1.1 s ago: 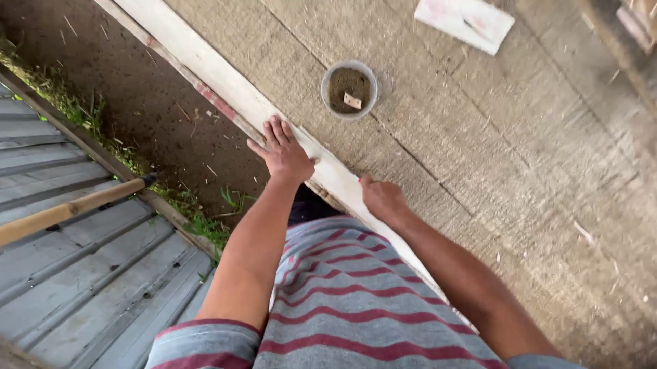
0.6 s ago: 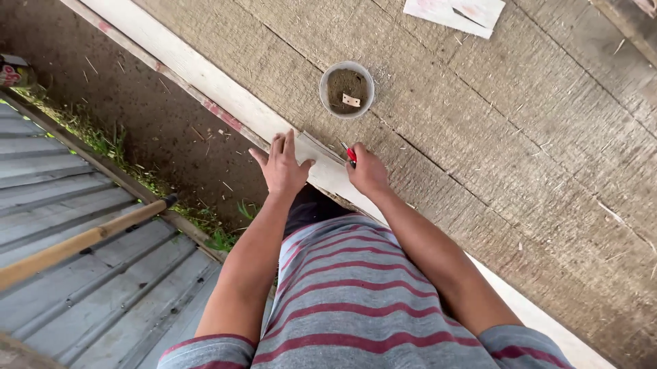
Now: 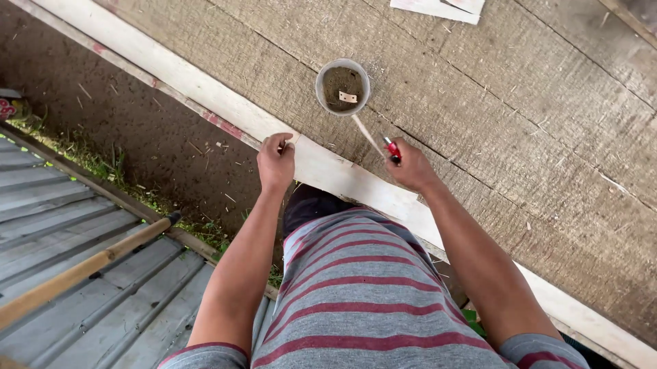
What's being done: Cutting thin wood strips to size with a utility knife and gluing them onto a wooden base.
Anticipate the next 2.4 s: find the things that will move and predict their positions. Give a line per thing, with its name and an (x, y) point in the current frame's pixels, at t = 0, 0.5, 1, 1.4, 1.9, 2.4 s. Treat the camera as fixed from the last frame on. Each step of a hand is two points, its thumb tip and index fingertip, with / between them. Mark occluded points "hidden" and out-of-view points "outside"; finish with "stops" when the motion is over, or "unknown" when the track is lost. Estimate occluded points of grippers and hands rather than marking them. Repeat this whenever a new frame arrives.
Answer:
red utility knife: (392, 150) (435, 120) (364, 71) (360, 1) outside outside
wide pale wood veneer strip: (359, 184) (401, 71) outside outside outside outside
thin wood sliver: (369, 135) (437, 84) (379, 22) outside outside outside
left hand: (290, 147)/(292, 137) (300, 65)/(297, 53) (276, 29)/(277, 22) outside outside outside
right hand: (384, 162)/(388, 150) (418, 116)/(422, 113) (349, 55)/(354, 56) outside outside outside

